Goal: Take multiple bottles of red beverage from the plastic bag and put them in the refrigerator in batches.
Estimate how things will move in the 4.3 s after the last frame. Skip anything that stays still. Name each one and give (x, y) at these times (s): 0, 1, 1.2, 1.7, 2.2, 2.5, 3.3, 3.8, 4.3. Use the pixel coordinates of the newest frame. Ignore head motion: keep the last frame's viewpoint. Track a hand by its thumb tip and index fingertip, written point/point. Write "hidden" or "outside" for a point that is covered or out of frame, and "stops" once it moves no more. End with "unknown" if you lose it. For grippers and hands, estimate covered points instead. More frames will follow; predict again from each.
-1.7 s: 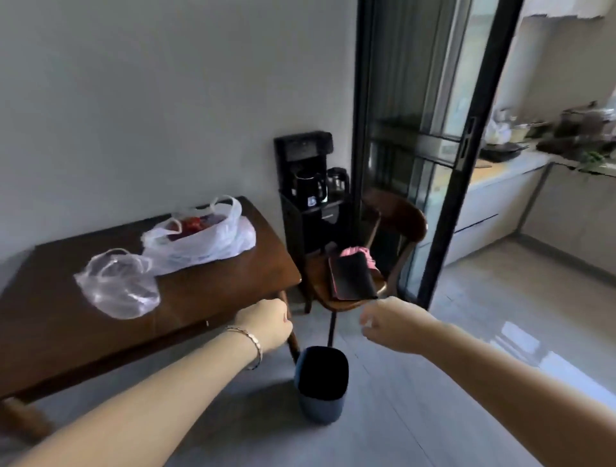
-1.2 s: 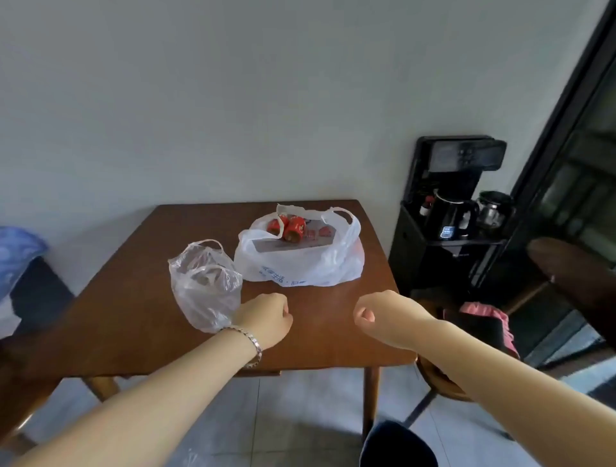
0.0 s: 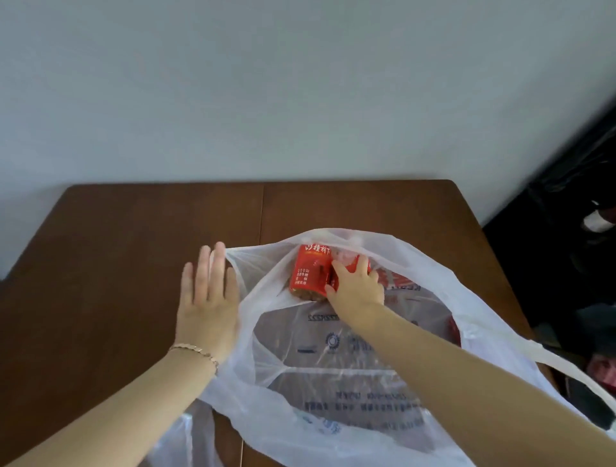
red juice bottle with white cap: (311, 270) (297, 386) (311, 411) (315, 429) (329, 446) (338, 426) (342, 445) outside outside
red juice bottle with white cap: (352, 267) (363, 340) (362, 341) (360, 369) (387, 399) (387, 388) (391, 391) (401, 397) outside
red juice bottle with white cap: (454, 330) (454, 330) (454, 330) (454, 330) (454, 330) (454, 330) (445, 332) (416, 360) (554, 465)
large white printed plastic bag: (361, 351) (374, 374) (374, 374) (374, 374) (378, 379) (387, 371) (391, 389) stops
left hand: (229, 320)/(228, 269) (342, 340)/(321, 328) (334, 370)/(322, 354) (360, 367)/(328, 308) (400, 382)/(373, 342) (395, 373)/(372, 337) (395, 393)/(366, 371) (420, 391)/(382, 357) outside
right hand: (329, 279)/(333, 252) (348, 359)/(383, 317) (351, 367)/(382, 318) (345, 406)/(371, 349) (410, 372)/(377, 345) (538, 397)/(539, 385) (479, 381)/(495, 346) (468, 389)/(472, 356) outside

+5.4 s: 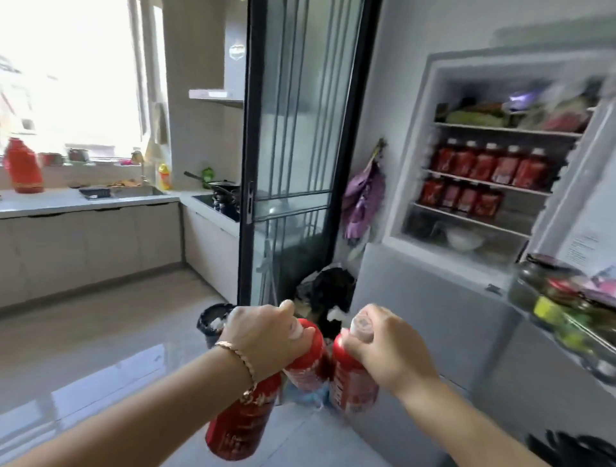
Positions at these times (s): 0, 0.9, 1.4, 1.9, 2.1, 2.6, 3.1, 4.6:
red juice bottle with white cap: (243, 414) (401, 219) (420, 201) (422, 202) (421, 201) (419, 199) (414, 199) (455, 195)
red juice bottle with white cap: (306, 356) (433, 209) (447, 193) (447, 194) (447, 194) (444, 192) (438, 191) (475, 204)
red juice bottle with white cap: (353, 371) (465, 213) (471, 202) (476, 204) (479, 205) (474, 203) (450, 192) (446, 195)
left hand: (314, 318)/(287, 320) (441, 195)/(427, 194) (455, 182)/(443, 179) (455, 184)/(444, 181) (455, 184)/(444, 181) (452, 184)/(441, 181) (445, 181)/(435, 179) (467, 196)/(460, 175)
right hand: (337, 327)/(355, 326) (472, 193)/(478, 198) (474, 186)/(478, 191) (477, 191)/(487, 194) (482, 190)/(493, 196) (474, 188)/(490, 192) (447, 185)/(457, 187) (463, 201)/(485, 194)

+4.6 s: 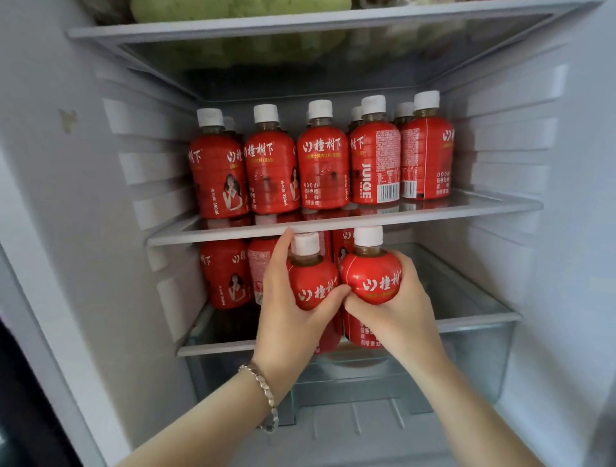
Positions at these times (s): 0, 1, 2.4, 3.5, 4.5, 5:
red juice bottle with white cap: (314, 294) (320, 264) hidden hidden hidden hidden
red juice bottle with white cap: (371, 289) (365, 257) hidden hidden hidden hidden
gray refrigerator door with magnets: outside outside outside hidden hidden (13, 303)
left hand: (352, 285)/(303, 225) (309, 298)/(280, 260) unknown
right hand: (336, 291)/(374, 246) (310, 284)/(392, 245) unknown

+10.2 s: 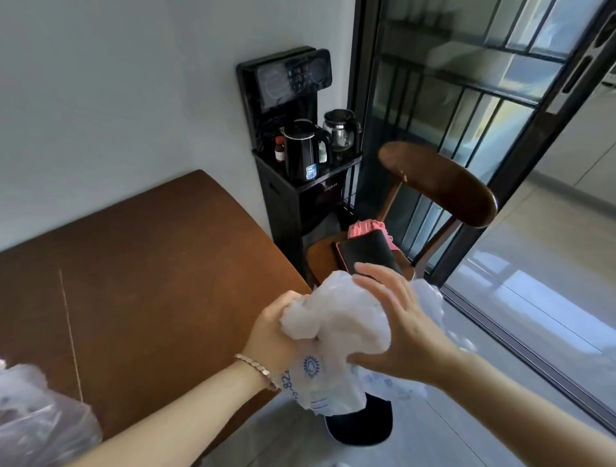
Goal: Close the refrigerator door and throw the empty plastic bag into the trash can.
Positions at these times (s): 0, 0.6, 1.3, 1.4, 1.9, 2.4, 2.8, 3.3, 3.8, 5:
large white printed plastic bag: (345, 337) (342, 378) (388, 398) (390, 419) (360, 411) (353, 415) stops
clear plastic bag with handles: (40, 422) (40, 422) (40, 422) (40, 422) (40, 422) (40, 422) (40, 422) (40, 422) (27, 434) (297, 356)
left hand: (308, 309)/(311, 324) (340, 376)/(340, 373) (389, 411)/(398, 348) (392, 416)/(400, 369) (339, 390)/(347, 363) (342, 383)/(347, 378) (374, 345)/(378, 346) (145, 368)/(137, 341) outside (276, 365)/(291, 366)
right hand: (338, 351)/(342, 272) (338, 360)/(334, 349) (389, 402)/(388, 371) (393, 411)/(388, 388) (368, 399)/(369, 391) (370, 415)/(369, 414) (394, 361)/(392, 364) (234, 341)/(231, 337) (71, 453)/(82, 418) (285, 416)/(286, 359)

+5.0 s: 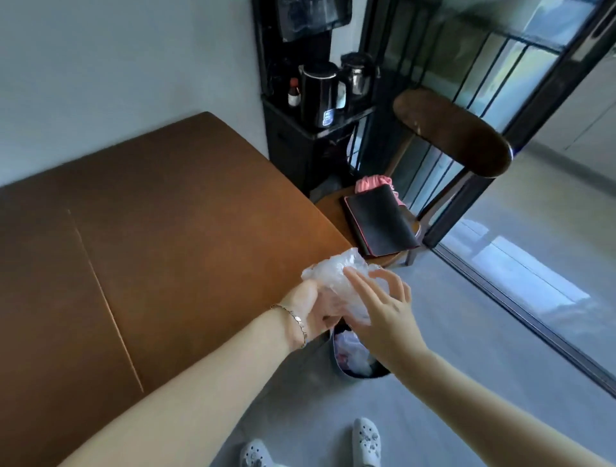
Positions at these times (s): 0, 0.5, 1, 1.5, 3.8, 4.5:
clear plastic bag with handles: (339, 281) (403, 325) (372, 339) (375, 344) stops
small thin clear plastic bag: outside outside outside outside (364, 466) (380, 326)
left hand: (327, 284)/(337, 288) (379, 305)/(381, 305) (363, 330)/(369, 329) (284, 396)/(288, 403) (343, 443)/(345, 449) (372, 343)/(353, 325)
right hand: (339, 327)/(344, 273) (410, 323)/(420, 324) (391, 329)/(395, 327) (314, 379)/(312, 379) outside/(364, 450) (394, 341)/(391, 331)

